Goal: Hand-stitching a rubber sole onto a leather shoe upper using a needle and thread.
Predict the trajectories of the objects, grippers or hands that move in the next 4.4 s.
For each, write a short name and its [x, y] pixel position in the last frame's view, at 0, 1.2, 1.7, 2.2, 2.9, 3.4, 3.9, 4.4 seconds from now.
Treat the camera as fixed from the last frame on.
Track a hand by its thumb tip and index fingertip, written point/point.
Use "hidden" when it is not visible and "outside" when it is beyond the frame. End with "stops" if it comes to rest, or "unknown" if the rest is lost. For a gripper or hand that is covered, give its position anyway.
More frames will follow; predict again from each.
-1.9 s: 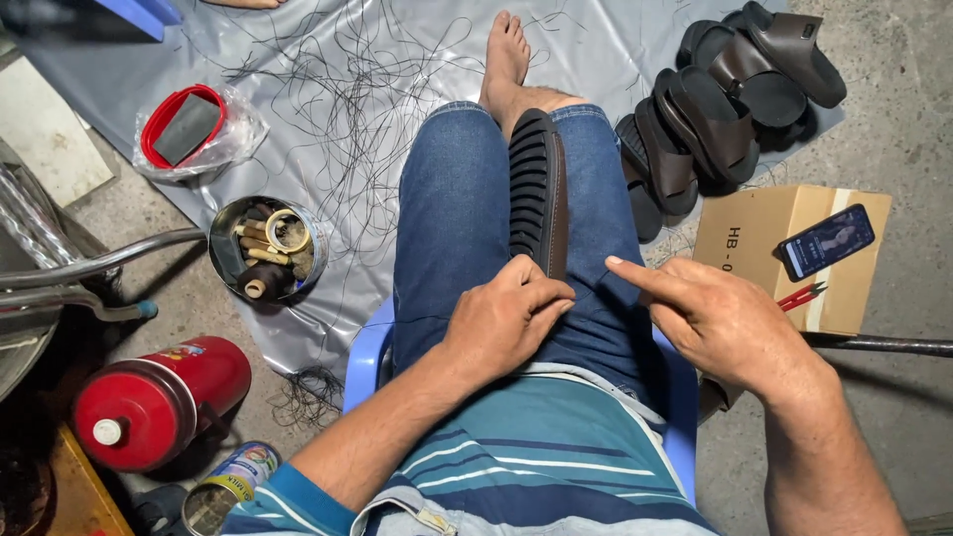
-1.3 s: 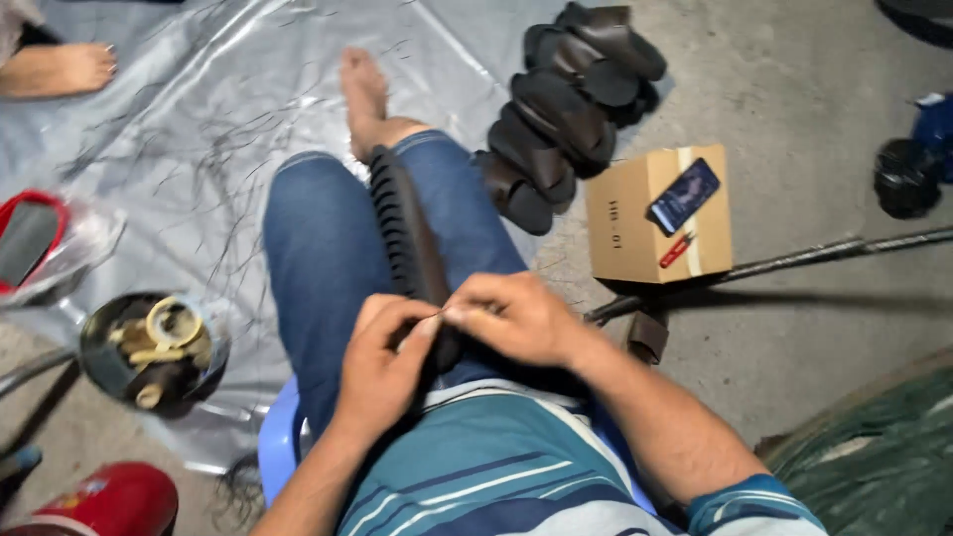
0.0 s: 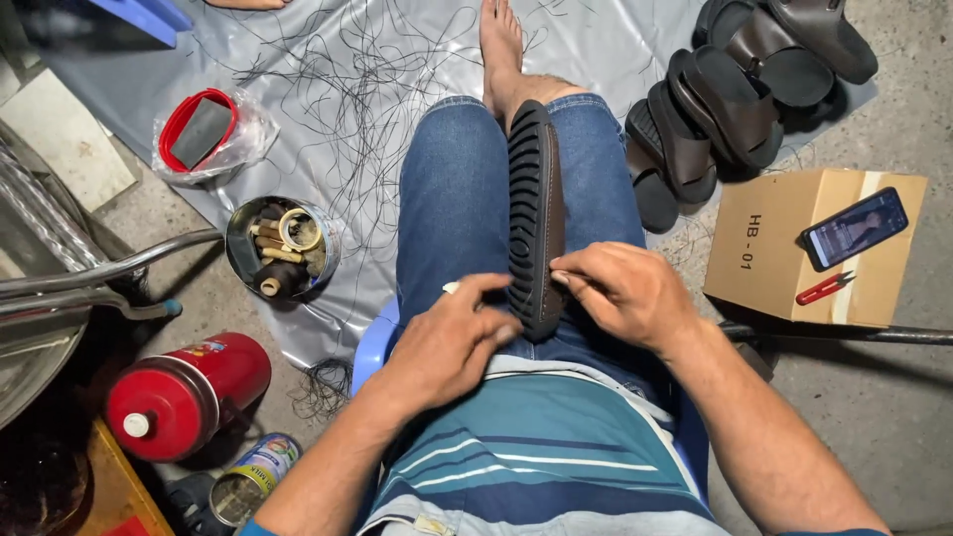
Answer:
brown sandal with black ribbed sole: [535, 220] [533, 215] [535, 212] [530, 204] [522, 199] [524, 205] stops
stitching awl needle: [573, 275] [559, 278] [560, 279] [548, 276] [531, 271] hidden hidden hidden
left hand: [508, 332]/[517, 330] [514, 299]/[519, 261] [539, 309]/[531, 282] [537, 305]/[538, 280] [527, 302]/[526, 278] [491, 304]/[503, 299] [516, 302]/[521, 270] [545, 300]/[550, 253]
right hand: [559, 272]/[550, 268] [595, 289]/[562, 274] [599, 286]/[561, 274] [590, 299]/[554, 272] [554, 280]/[545, 265] [565, 283]/[553, 279] [562, 296]/[545, 281] [650, 296]/[596, 254]

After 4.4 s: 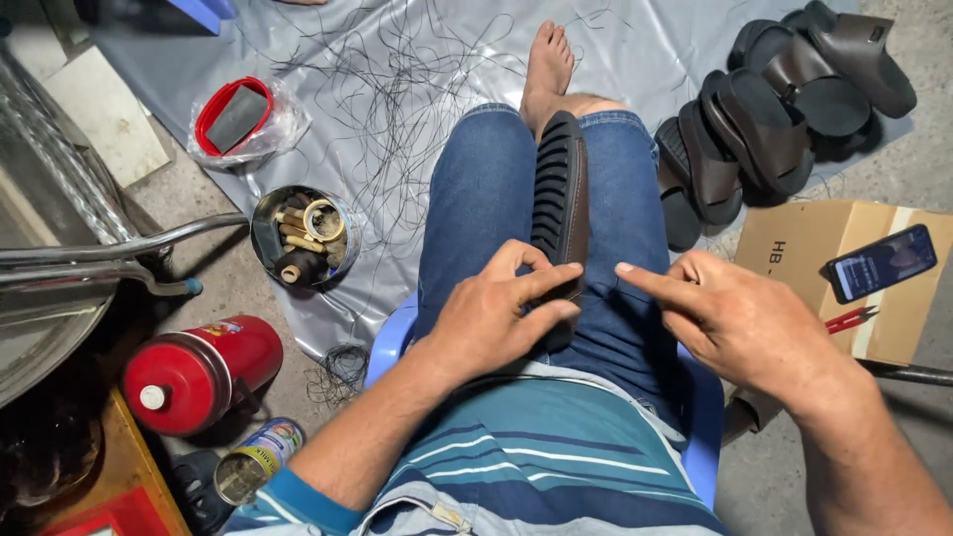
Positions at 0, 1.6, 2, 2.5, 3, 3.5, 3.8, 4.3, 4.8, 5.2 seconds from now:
stitching awl needle: hidden hidden [619, 290] [613, 284] [621, 306] [578, 283] [580, 284] [574, 281] [567, 279] [577, 277]
black stitching thread: [596, 289] hidden [553, 293] hidden hidden hidden hidden hidden hidden [533, 274]
left hand: [571, 312]/[578, 267] [546, 324]/[560, 303] [515, 313]/[528, 287] [534, 374]/[545, 354] [475, 308]/[500, 296] [552, 318]/[545, 278] [555, 314]/[549, 285] [558, 315]/[558, 289] [556, 311]/[560, 288] [502, 315]/[506, 304]

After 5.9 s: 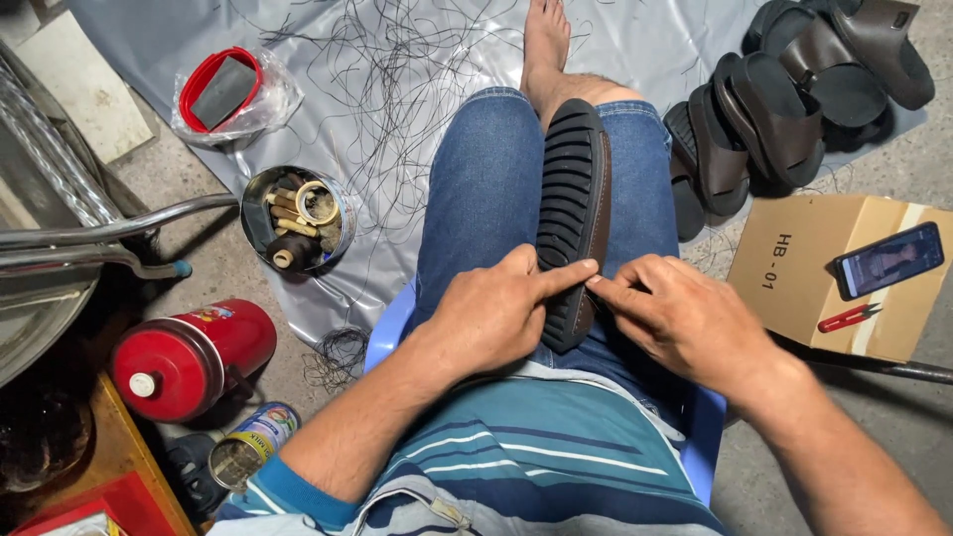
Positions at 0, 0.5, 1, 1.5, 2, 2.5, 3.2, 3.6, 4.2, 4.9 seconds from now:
stitching awl needle: hidden hidden [632, 293] outside [638, 279] [636, 300] [597, 281] [594, 279] [579, 275] [580, 274]
black stitching thread: [584, 280] [617, 284] [597, 296] [560, 292] hidden hidden hidden hidden hidden [540, 270]
left hand: [533, 304]/[588, 263] [603, 312]/[604, 272] [577, 327]/[578, 323] [560, 337]/[571, 328] [550, 408]/[580, 414] [532, 307]/[566, 272] [573, 319]/[574, 274] [571, 314]/[569, 281] [560, 306]/[562, 277] [490, 308]/[496, 307]
right hand: [621, 315]/[590, 284] [689, 316]/[639, 266] [613, 301]/[631, 310] [949, 198]/[946, 216] [604, 270]/[596, 265] [606, 298]/[597, 281] [635, 293]/[597, 278] [636, 296]/[596, 277] [611, 291]/[585, 276] [607, 298]/[589, 270]

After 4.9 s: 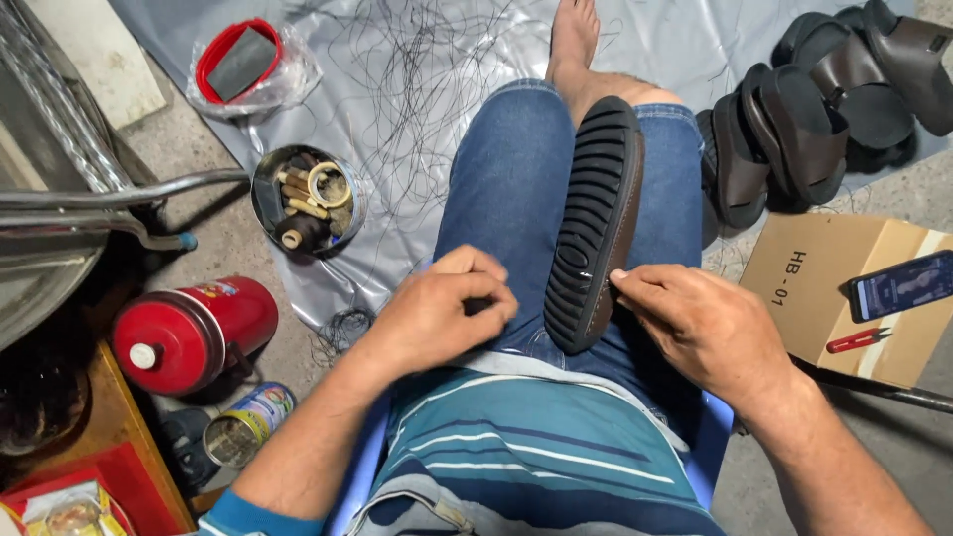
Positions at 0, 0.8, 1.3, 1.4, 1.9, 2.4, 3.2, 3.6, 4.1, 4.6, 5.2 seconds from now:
brown sandal with black ribbed sole: [596, 223] [601, 221] [636, 213] [645, 215] [649, 221] [611, 230] [590, 239] stops
stitching awl needle: [603, 278] hidden hidden hidden [668, 277] [662, 281] [654, 287] [658, 283] [656, 282] [616, 281] [609, 275]
left hand: [509, 306]/[515, 305] [567, 292]/[613, 256] [642, 291]/[641, 280] [647, 288]/[649, 280] [627, 308]/[626, 302] [591, 333]/[600, 323] [552, 325]/[577, 281] [551, 297]/[576, 269] [425, 227]/[414, 209] [587, 316]/[585, 280] [587, 316]/[592, 286]
right hand: [629, 304]/[613, 275] [691, 324]/[642, 269] [733, 286]/[677, 248] [738, 281]/[685, 242] [663, 278]/[669, 281] [845, 256]/[867, 257] [616, 271]/[613, 265] [619, 274]/[614, 266] [684, 309]/[650, 274] [657, 300]/[621, 278] [652, 303]/[611, 279]

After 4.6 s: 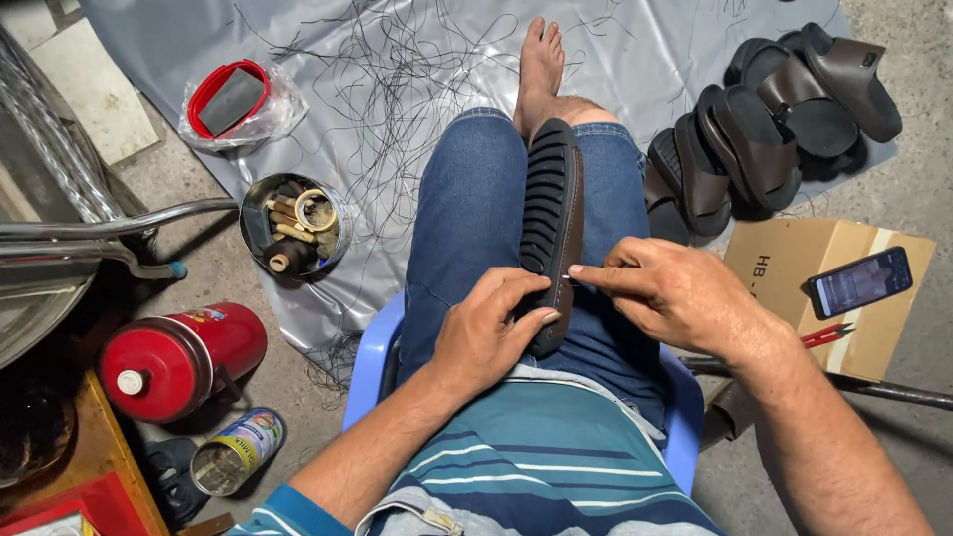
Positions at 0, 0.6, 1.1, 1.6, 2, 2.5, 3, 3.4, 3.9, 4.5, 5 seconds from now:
stitching awl needle: [576, 278] [570, 273] [565, 269] [561, 265] [560, 271] [585, 278] [610, 285] [580, 287] [698, 246] [601, 267] [607, 280]
black stitching thread: hidden hidden hidden [524, 265] [526, 260] [590, 271] [578, 277] [553, 281] hidden hidden hidden
left hand: [551, 312]/[546, 279] [550, 312]/[553, 283] [548, 308]/[546, 277] [476, 300]/[480, 293] [520, 277]/[534, 257] [524, 286]/[561, 254] [565, 280]/[569, 273] [550, 311]/[554, 299] [529, 302]/[545, 270] [541, 325]/[546, 256] [512, 283]/[524, 255]
right hand: [614, 294]/[580, 275] [610, 297]/[573, 277] [578, 279]/[562, 266] [577, 283]/[570, 271] [576, 287]/[561, 269] [664, 300]/[615, 255] [598, 301]/[595, 240] [577, 296]/[584, 281] [709, 238]/[717, 196] [571, 255]/[561, 250] [575, 272]/[565, 262]

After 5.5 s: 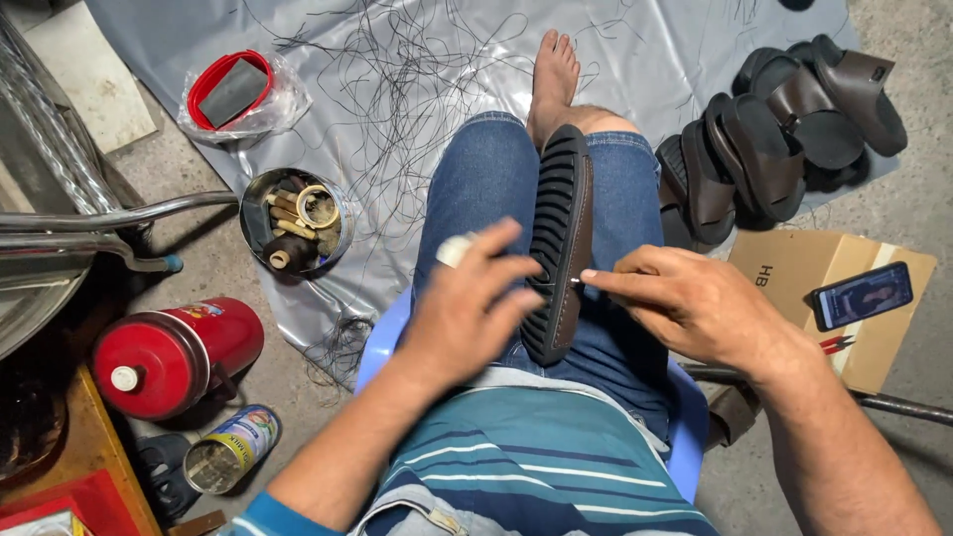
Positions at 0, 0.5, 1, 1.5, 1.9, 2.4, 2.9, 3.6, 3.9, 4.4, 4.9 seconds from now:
stitching awl needle: [585, 283] [583, 282] [573, 281] [568, 285] [563, 288] [598, 293] [633, 299] [618, 303] [612, 304] [628, 290] [624, 289]
black stitching thread: hidden hidden hidden hidden hidden hidden [595, 289] [591, 290] [571, 299] [560, 288] [550, 278]
left hand: [526, 290]/[527, 261] [561, 316]/[556, 280] [555, 315]/[556, 286] [527, 316]/[531, 303] [544, 325]/[559, 314] [532, 306]/[585, 268] [582, 297]/[589, 287] [557, 330]/[567, 320] [528, 309]/[540, 273] [559, 352]/[573, 296] [473, 269]/[497, 255]
right hand: [628, 303]/[586, 276] [622, 294]/[584, 276] [604, 295]/[581, 280] [600, 304]/[585, 287] [601, 312]/[577, 296] [640, 336]/[600, 279] [620, 326]/[615, 252] [900, 204]/[883, 200] [613, 309]/[609, 288] [596, 276]/[594, 275] [613, 307]/[603, 278]

